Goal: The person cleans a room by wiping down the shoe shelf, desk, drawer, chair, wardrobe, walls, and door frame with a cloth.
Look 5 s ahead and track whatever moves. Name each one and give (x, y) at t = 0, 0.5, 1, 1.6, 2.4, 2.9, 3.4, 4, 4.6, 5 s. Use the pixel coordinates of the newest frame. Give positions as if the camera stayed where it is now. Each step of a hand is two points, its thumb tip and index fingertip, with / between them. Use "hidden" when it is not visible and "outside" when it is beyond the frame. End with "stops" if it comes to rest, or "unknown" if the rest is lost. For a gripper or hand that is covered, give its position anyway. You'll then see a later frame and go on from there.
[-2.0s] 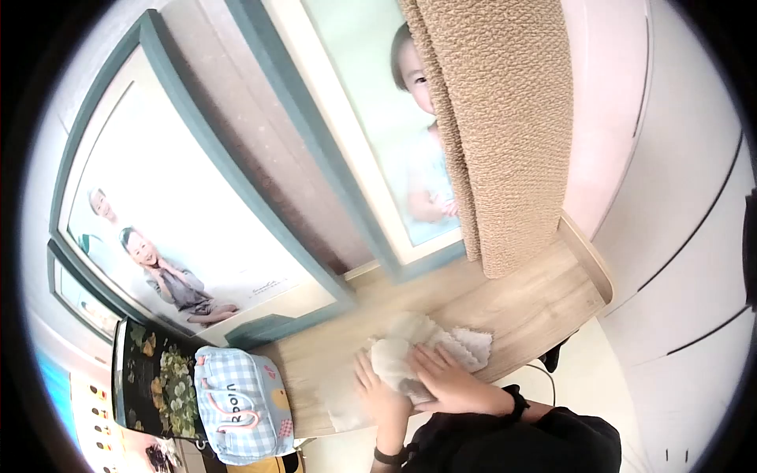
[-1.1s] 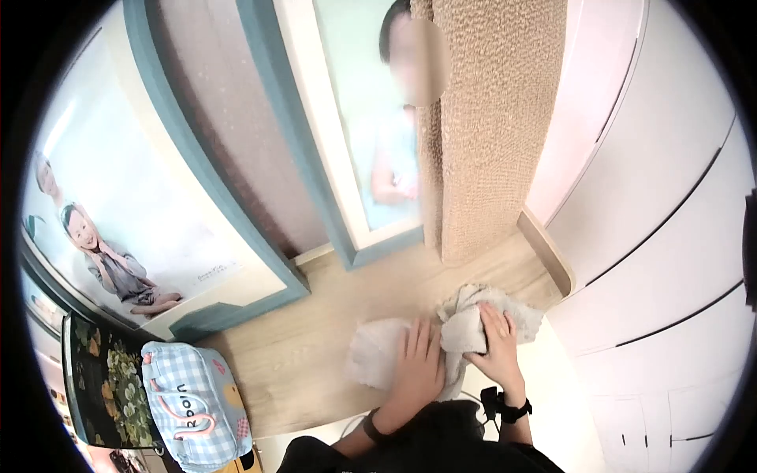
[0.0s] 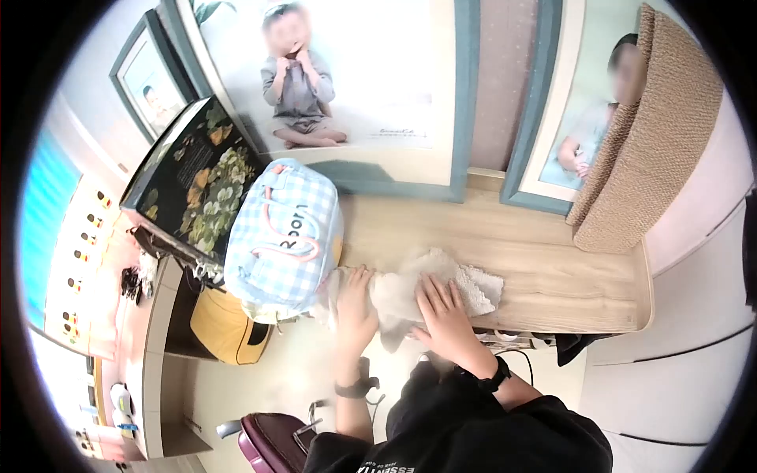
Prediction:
light grey cleaning cloth: (408, 293) (501, 319) (463, 432) outside outside outside outside (197, 469) (200, 432) (216, 369)
left hand: (366, 299)/(369, 270) (455, 331)/(455, 311) (438, 456)/(429, 450) outside outside outside outside outside (202, 446)/(206, 445) (210, 384)/(213, 386)
right hand: (413, 324)/(420, 282) (535, 348)/(533, 324) (510, 413)/(490, 408) outside outside outside outside (191, 458)/(193, 459) (201, 421)/(198, 419) (228, 358)/(227, 350)

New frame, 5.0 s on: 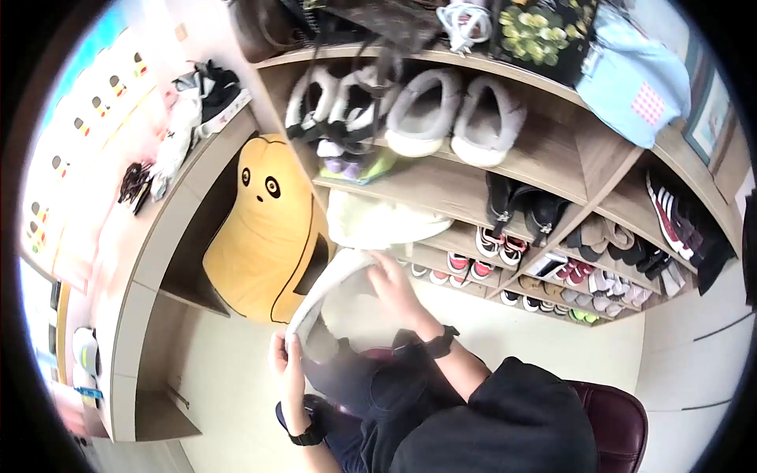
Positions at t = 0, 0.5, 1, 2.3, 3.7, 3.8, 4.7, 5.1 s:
light grey cleaning cloth: (322, 296) (543, 238) (581, 203) (595, 221) (582, 219) (586, 213) (547, 175) (549, 169)
left hand: (293, 335)/(298, 339) (516, 237)/(511, 240) (573, 168)/(560, 155) (593, 198)/(598, 171) (561, 205)/(572, 186) (565, 189)/(578, 171) (537, 154)/(539, 139) (542, 145)/(540, 135)
right hand: (369, 267)/(364, 252) (589, 233)/(589, 222) (623, 203)/(626, 196) (605, 172)/(613, 170) (598, 214)/(604, 213) (607, 208)/(610, 206) (562, 162)/(565, 148) (567, 155)/(566, 141)

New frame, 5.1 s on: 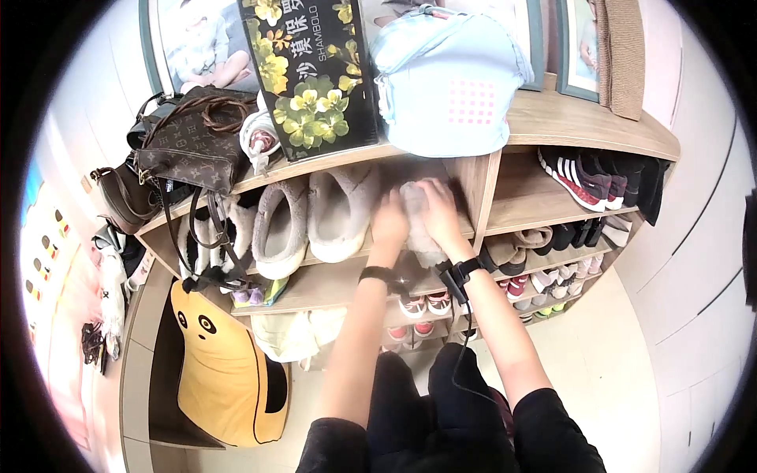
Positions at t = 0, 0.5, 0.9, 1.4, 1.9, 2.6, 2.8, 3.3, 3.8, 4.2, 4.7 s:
light grey cleaning cloth: (416, 222) (423, 247) (424, 239) (424, 221) (427, 233) (426, 251) (427, 241) (424, 214) (428, 228) (424, 252) (384, 293)
left hand: (400, 202)/(396, 191) (403, 241)/(401, 212) (425, 219)/(407, 195) (418, 188)/(406, 174) (421, 204)/(407, 185) (425, 242)/(414, 216) (423, 221)/(411, 199) (420, 189)/(407, 176) (423, 203)/(405, 186) (425, 239)/(405, 212) (410, 288)/(398, 263)
right hand: (427, 199)/(420, 185) (429, 253)/(432, 225) (425, 225)/(429, 202) (421, 194)/(425, 176) (425, 208)/(430, 187) (433, 236)/(438, 212) (428, 220)/(435, 198) (423, 190)/(429, 172) (428, 202)/(432, 181) (432, 230)/(432, 207) (421, 284)/(426, 261)

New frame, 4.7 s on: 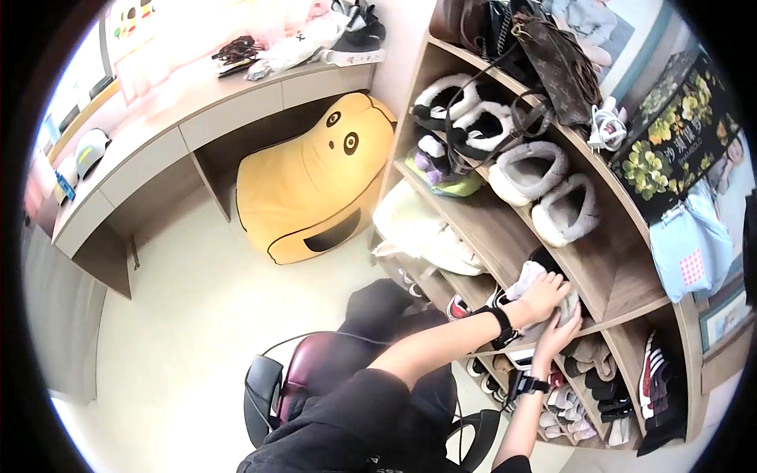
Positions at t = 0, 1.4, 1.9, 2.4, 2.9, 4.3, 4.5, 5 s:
light grey cleaning cloth: (538, 287) (140, 123) (169, 109) (172, 98) (174, 95) (185, 118) (190, 120) (208, 135)
light wooden desk drawer: (317, 86) (317, 86) hidden hidden hidden (249, 113) (252, 129) (269, 165)
left hand: (555, 304)/(570, 285) (131, 135)/(133, 131) (165, 113)/(158, 112) (167, 102)/(165, 98) (170, 100)/(168, 95) (168, 125)/(169, 116) (176, 125)/(182, 114) (197, 144)/(209, 132)
right hand: (561, 310)/(579, 303) (157, 111)/(153, 102) (170, 107)/(178, 96) (171, 99)/(179, 91) (178, 91)/(190, 81) (213, 134)/(219, 137) (221, 144)/(226, 151) (246, 175)/(249, 183)

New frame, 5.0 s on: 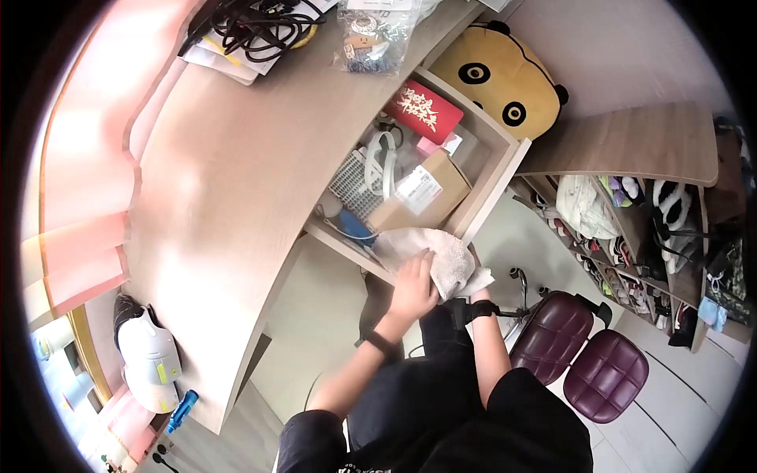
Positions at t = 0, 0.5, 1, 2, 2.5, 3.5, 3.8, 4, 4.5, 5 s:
light grey cleaning cloth: (435, 257) (469, 272) (498, 233) (462, 284) (427, 314) (471, 312) (501, 253) (522, 213) (488, 273) (458, 308)
light wooden desk drawer: (485, 213) (506, 244) stops
left hand: (432, 281)/(430, 252) (484, 295)/(478, 265) (525, 241)/(515, 218) (480, 304)/(475, 284) (453, 336)/(451, 314) (500, 294)/(496, 289) (522, 249)/(519, 240) (547, 230)/(545, 208) (512, 282)/(511, 260) (474, 321)/(476, 300)
right hand: (473, 244)/(464, 238) (490, 276)/(489, 261) (534, 225)/(529, 219) (487, 287)/(485, 284) (459, 313)/(459, 311) (515, 289)/(499, 288) (535, 237)/(530, 234) (562, 203)/(556, 197) (522, 264)/(502, 257) (484, 301)/(463, 297)

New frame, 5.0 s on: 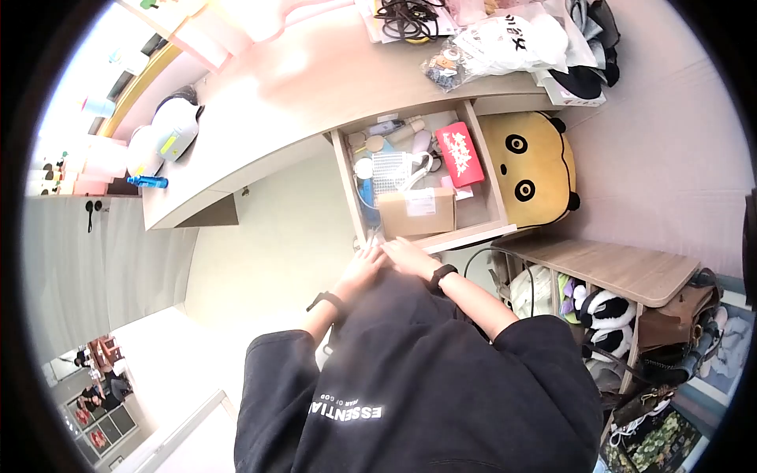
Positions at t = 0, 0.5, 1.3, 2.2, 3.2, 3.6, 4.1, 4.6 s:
light grey cleaning cloth: (374, 248) (414, 239) (400, 241) (332, 137) (283, 104) (307, 96) (305, 65) (313, 42)
light wooden desk drawer: (440, 242) (440, 242) (442, 242) (398, 116) (341, 110) hidden hidden hidden
left hand: (377, 267)/(389, 250) (424, 259)/(433, 239) (397, 261)/(408, 244) (319, 152)/(322, 140) (255, 130)/(244, 113) (301, 118)/(290, 101) (299, 81)/(295, 66) (304, 47)/(302, 34)
right hand: (395, 264)/(383, 247) (437, 256)/(432, 230) (419, 256)/(408, 239) (354, 148)/(346, 123) (281, 117)/(282, 97) (313, 90)/(316, 72) (302, 57)/(309, 45) (313, 33)/(321, 23)

